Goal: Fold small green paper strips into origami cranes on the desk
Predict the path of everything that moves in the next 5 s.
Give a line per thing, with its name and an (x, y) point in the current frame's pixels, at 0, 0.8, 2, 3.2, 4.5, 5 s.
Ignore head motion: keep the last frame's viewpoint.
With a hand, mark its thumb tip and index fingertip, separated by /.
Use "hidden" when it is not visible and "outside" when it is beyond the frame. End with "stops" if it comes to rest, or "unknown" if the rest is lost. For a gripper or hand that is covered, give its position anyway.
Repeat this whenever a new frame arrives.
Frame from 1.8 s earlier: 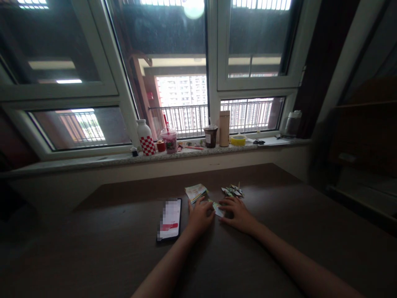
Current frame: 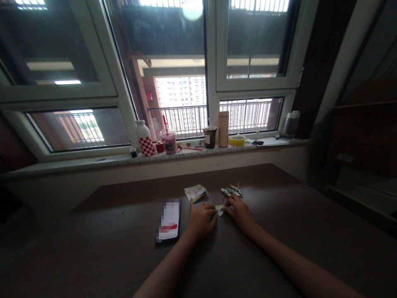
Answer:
left hand: (216, 216)/(220, 214) (217, 211)/(218, 213) (217, 211)/(219, 209) (217, 212)/(219, 207) stops

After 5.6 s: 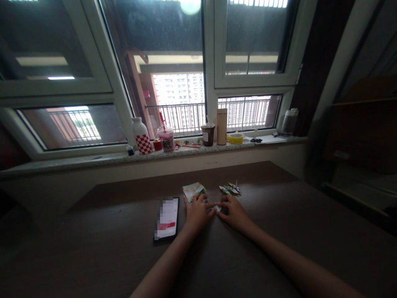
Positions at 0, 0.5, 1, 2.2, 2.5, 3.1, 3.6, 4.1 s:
right hand: (218, 212)/(216, 206) (221, 208)/(216, 205) (224, 210)/(220, 210) (224, 212)/(220, 211) (224, 211)/(220, 211) (224, 211)/(220, 210) (226, 208)/(223, 205) (228, 203)/(226, 202)

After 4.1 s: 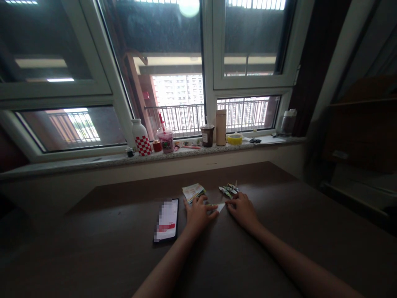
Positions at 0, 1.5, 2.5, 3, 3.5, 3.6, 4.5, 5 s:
right hand: (228, 204)/(226, 203) (219, 212)/(223, 203) (221, 211)/(224, 201) (226, 203)/(225, 203) (226, 204)/(225, 201) (224, 205)/(221, 198) (221, 209)/(222, 209) (219, 209)/(217, 209)

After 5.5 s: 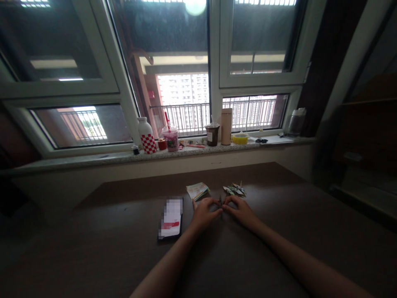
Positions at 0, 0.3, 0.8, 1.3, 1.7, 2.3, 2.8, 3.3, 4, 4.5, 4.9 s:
right hand: (224, 206)/(225, 207) (223, 206)/(226, 206) (224, 205)/(224, 203) (227, 208)/(220, 205) (227, 213)/(220, 211) (225, 211)/(222, 211) (225, 210)/(222, 208) (224, 212)/(219, 205) (225, 211)/(223, 208) (227, 210)/(229, 210) (225, 212)/(218, 209)

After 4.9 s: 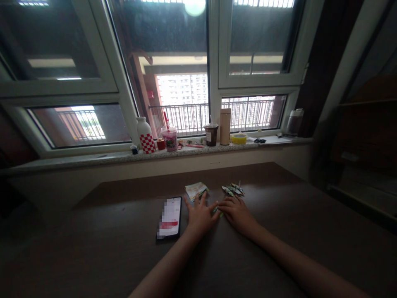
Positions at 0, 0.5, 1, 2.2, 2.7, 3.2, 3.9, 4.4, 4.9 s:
small green and white origami paper: (217, 209) (218, 210) (218, 209) (223, 200) (219, 205) (217, 211) stops
left hand: (222, 211)/(219, 202) (219, 214)/(218, 206) (216, 219)/(215, 209) (213, 215)/(212, 205) (213, 216)/(214, 206) (213, 214)/(215, 210) stops
right hand: (223, 211)/(216, 209) (224, 212)/(217, 208) (224, 212)/(217, 209) (227, 201)/(224, 198) (220, 210)/(219, 209) (221, 212)/(217, 210) (221, 212)/(213, 206) (220, 211)/(223, 210) (221, 211)/(223, 206)

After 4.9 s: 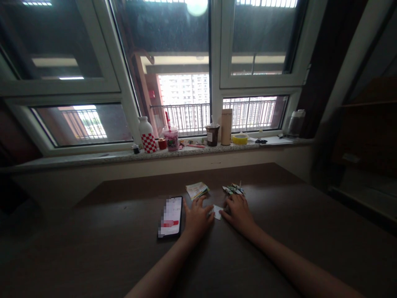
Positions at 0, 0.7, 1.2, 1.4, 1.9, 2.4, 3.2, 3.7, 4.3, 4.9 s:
left hand: (213, 212)/(214, 207) (216, 214)/(216, 211) (214, 218)/(213, 218) (214, 216)/(211, 215) (214, 217)/(215, 212) stops
right hand: (221, 210)/(224, 206) (218, 214)/(216, 212) (220, 213)/(216, 210) (224, 211)/(217, 209) stops

